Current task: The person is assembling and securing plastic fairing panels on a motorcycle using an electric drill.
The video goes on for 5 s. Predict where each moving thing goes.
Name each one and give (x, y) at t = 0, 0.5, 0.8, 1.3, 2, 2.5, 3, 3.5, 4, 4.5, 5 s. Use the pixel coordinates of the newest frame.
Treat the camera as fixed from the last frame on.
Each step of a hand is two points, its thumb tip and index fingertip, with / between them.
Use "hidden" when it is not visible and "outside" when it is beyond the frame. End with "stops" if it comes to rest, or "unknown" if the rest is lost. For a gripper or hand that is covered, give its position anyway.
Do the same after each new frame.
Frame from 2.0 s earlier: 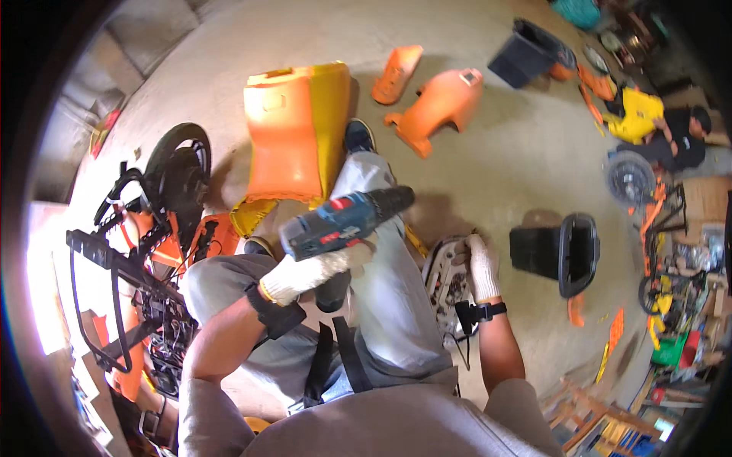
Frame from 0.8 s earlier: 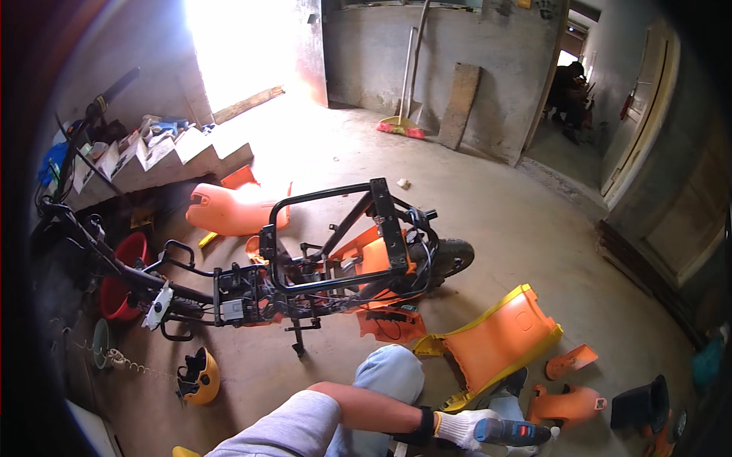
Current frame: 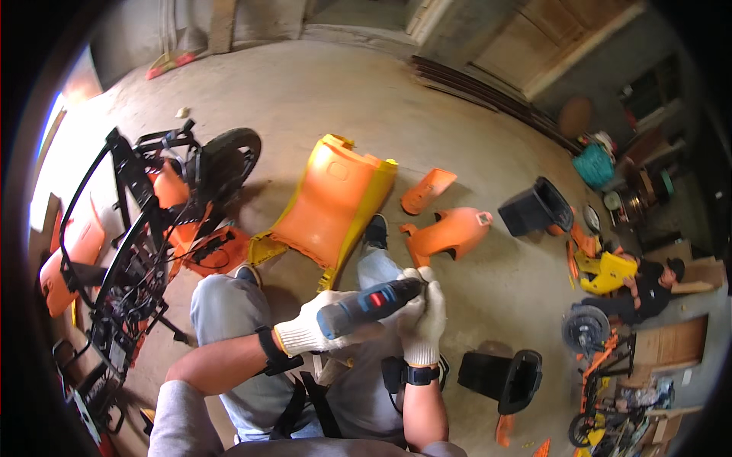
blue cordless drill: (366, 306) (360, 313) (369, 301) (388, 321) (380, 333) (381, 337) (386, 339) (394, 322) (385, 261) (444, 295) (473, 349)
left hand: (380, 336)/(380, 312) (361, 343)/(366, 309) (381, 328)/(379, 291) (374, 341)/(378, 308) (358, 360)/(378, 315) (370, 348)/(380, 323) (371, 337)/(378, 321) (377, 349)/(388, 313) (400, 297)/(405, 273) (400, 349)/(419, 310) (418, 273)/(417, 277)
right hand: (441, 286)/(426, 273) (433, 281)/(415, 270) (445, 283)/(430, 271) (450, 289)/(438, 274) (448, 284)/(446, 313) (448, 282)/(450, 311) (452, 281)/(451, 309) (450, 279)/(431, 278) (392, 305)/(418, 271) (408, 319)/(412, 302) (448, 356)/(453, 351)

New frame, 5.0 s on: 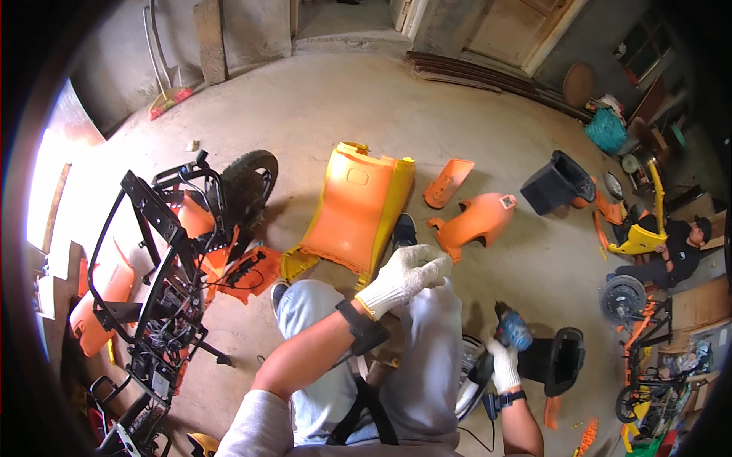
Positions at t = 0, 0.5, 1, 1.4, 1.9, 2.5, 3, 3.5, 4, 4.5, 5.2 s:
blue cordless drill: (512, 330) (472, 379) (476, 390) (485, 392) (529, 383) (493, 340) (424, 252) (420, 250) (420, 251) (418, 250) (413, 255)
yellow and orange fairing assembly: (355, 211) (361, 212) (369, 213) (372, 173) (378, 203) (366, 221) (368, 221) (373, 219) (374, 220) stops
left hand: (446, 261)/(446, 265) (383, 170)/(378, 147) (394, 199)/(381, 171) (380, 214)/(379, 192) (383, 268)/(380, 256) (356, 291)/(361, 284) (369, 287)/(366, 282) (374, 279)/(373, 274) (372, 284)/(372, 279) (374, 287)/(375, 281) (375, 291)/(375, 283)
right hand: (488, 340)/(493, 334) (458, 394)/(467, 379) (460, 404)/(474, 394) (468, 404)/(482, 391) (516, 380)/(508, 371) (469, 377)/(459, 348) (418, 261)/(414, 284) (412, 259)/(413, 281) (411, 255)/(412, 283) (409, 256)/(411, 284) (402, 263)/(406, 289)

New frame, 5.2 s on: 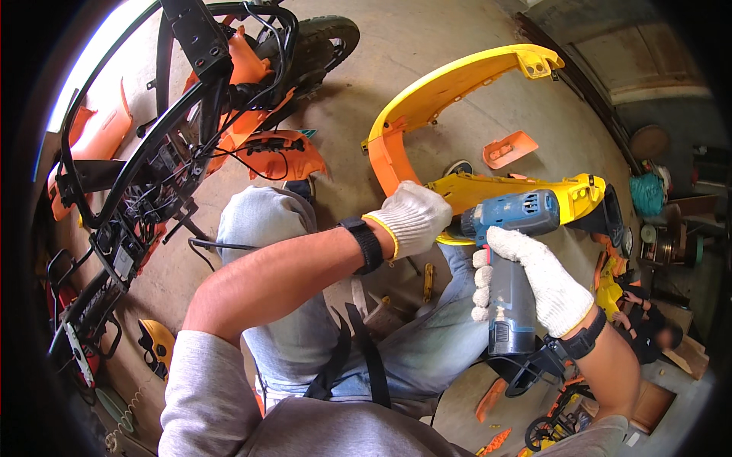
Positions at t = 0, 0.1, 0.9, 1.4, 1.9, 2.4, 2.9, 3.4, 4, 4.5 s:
blue cordless drill: (510, 228) (510, 227) (549, 234) (552, 366) (447, 359) (417, 347) (415, 337) (428, 341) hidden hidden
yellow and orange fairing assembly: (451, 160) (451, 158) (453, 150) (459, 146) (458, 141) (465, 139) (467, 141) (459, 139) (462, 140) (446, 162)
left hand: (417, 231)/(420, 221) (418, 232)/(420, 222) (416, 220)/(415, 212) (428, 220)/(440, 203) (425, 218)/(437, 205) (417, 213)/(431, 192) (422, 222)/(434, 199) (428, 223)/(440, 204) (440, 217)/(443, 204) (490, 253)/(489, 220)
right hand: (496, 231)/(482, 259) (494, 230)/(482, 258) (539, 236)/(511, 256) (536, 371)/(532, 348) (434, 363)/(446, 363) (408, 357)/(420, 356) (398, 347)/(416, 348) (433, 337)/(445, 343) (512, 195)/(498, 218) (496, 193)/(505, 200)

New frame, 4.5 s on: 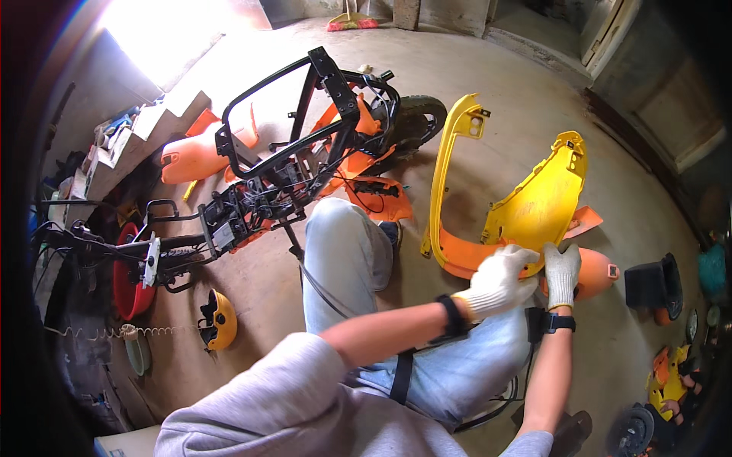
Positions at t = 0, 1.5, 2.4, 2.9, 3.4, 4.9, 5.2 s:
yellow and orange fairing assembly: (503, 211) (524, 216) (517, 209) (520, 205) (518, 205) (527, 215) (529, 207)
left hand: (530, 282)/(532, 255) (479, 154)/(484, 121) (462, 167)/(465, 123) (464, 159)/(470, 114) (461, 161)/(465, 120) (484, 186)/(484, 149) (478, 205)/(469, 163)
right hand: (548, 245)/(557, 253) (552, 251)/(563, 245) (429, 244)/(423, 254) (424, 239)/(420, 245) (542, 243)/(559, 238) (536, 269)/(533, 264) (537, 255)/(534, 257)

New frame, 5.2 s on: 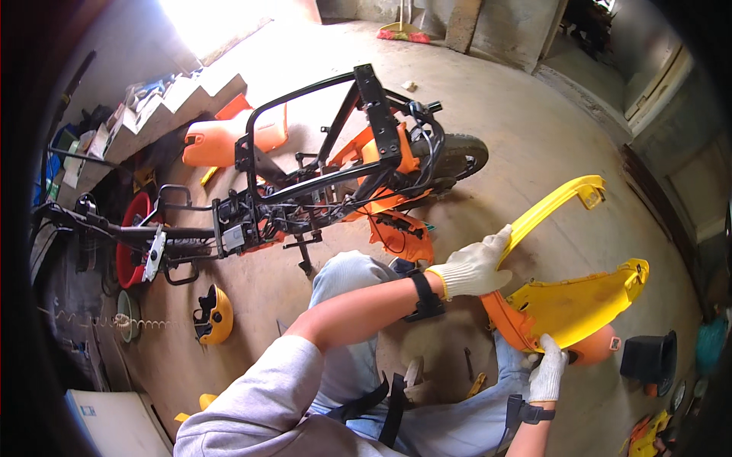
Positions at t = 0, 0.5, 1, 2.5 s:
left hand: (503, 275)/(505, 227) (489, 287)/(493, 229) (509, 286)/(495, 234) (512, 272)/(492, 241)

